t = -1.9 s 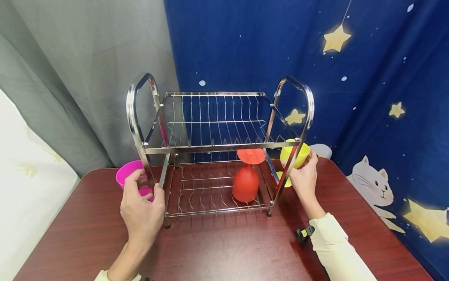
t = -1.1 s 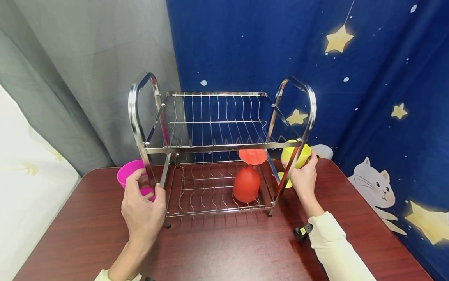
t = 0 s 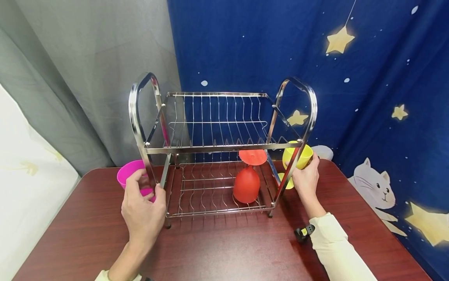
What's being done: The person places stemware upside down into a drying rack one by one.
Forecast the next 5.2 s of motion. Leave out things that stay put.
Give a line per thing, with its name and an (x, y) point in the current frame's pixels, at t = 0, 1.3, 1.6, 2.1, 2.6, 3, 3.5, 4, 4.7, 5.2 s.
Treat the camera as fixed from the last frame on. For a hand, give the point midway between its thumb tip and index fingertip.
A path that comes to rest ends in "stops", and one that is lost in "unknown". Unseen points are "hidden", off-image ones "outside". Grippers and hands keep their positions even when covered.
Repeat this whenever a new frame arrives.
yellow plastic goblet: (294, 162) (296, 166) (298, 167) (300, 169) (302, 171) (305, 172) (307, 173) (308, 174) (311, 177) (312, 178)
right hand: (296, 158) (299, 160) (300, 160) (302, 163) (305, 166) (308, 167) (312, 170) (313, 173) (317, 175) (318, 177)

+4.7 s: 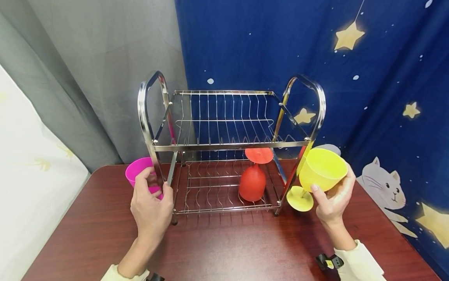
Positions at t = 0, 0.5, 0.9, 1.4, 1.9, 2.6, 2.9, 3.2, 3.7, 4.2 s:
yellow plastic goblet: (318, 176) (318, 177) (318, 179) (318, 182) (315, 183) (309, 185) (306, 184) (303, 185) (297, 187) (291, 187)
right hand: (324, 174) (324, 176) (324, 177) (324, 180) (321, 182) (312, 182) (309, 181) (306, 182) (300, 184) (294, 184)

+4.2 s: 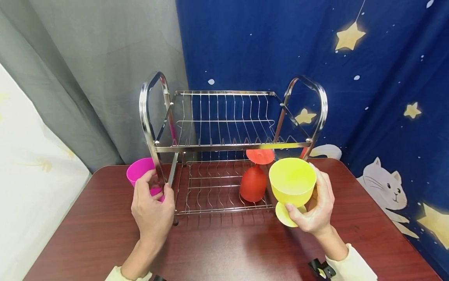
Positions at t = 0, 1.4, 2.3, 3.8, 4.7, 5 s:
yellow plastic goblet: (292, 187) hidden (272, 185) (250, 194) (243, 199) (242, 201)
left hand: (155, 179) (153, 179) (178, 181) (207, 190) (220, 200) (224, 201)

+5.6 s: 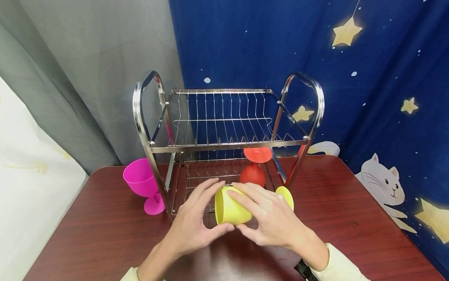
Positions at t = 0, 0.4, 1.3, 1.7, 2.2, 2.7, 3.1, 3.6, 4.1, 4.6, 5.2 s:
yellow plastic goblet: (239, 205) (238, 206) (238, 204) (238, 202) (241, 198) (241, 194) (238, 193) (236, 192) (234, 192) (239, 196) (244, 204)
left hand: (225, 205) (224, 206) (223, 202) (220, 201) (217, 198) (212, 195) (208, 192) (205, 191) (205, 191) (208, 193) (214, 195)
right hand: (228, 210) (227, 211) (229, 211) (231, 210) (238, 216) (242, 220) (243, 218) (247, 212) (250, 205) (251, 203) (239, 205)

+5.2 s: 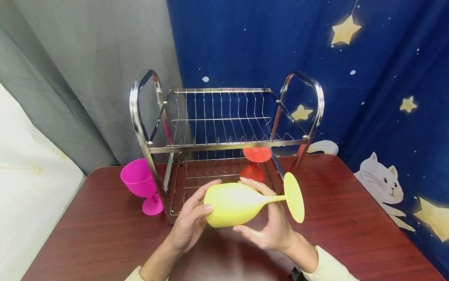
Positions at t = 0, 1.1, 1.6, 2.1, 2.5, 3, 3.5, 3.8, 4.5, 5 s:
yellow plastic goblet: (243, 204) (246, 203) (249, 199) (251, 195) (249, 192) (247, 188) (245, 185) (244, 184) (241, 182) (237, 181)
left hand: (213, 195) (208, 194) (201, 191) (200, 193) (193, 191) (175, 185) (164, 182) (159, 182) (154, 179) (151, 175)
right hand: (238, 205) (240, 208) (240, 204) (238, 197) (236, 193) (235, 190) (233, 188) (233, 186) (232, 187) (229, 188)

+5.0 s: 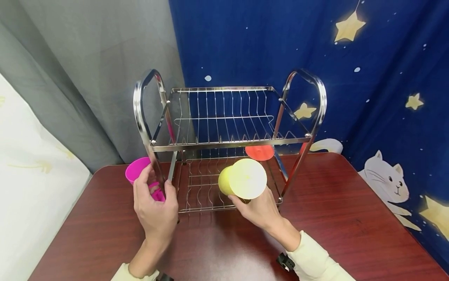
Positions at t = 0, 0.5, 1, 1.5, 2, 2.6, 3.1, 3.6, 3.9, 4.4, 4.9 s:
yellow plastic goblet: (239, 180) (235, 177) (231, 175) stops
right hand: (232, 187) (228, 183) (225, 181) (223, 179) (223, 178) (224, 176) stops

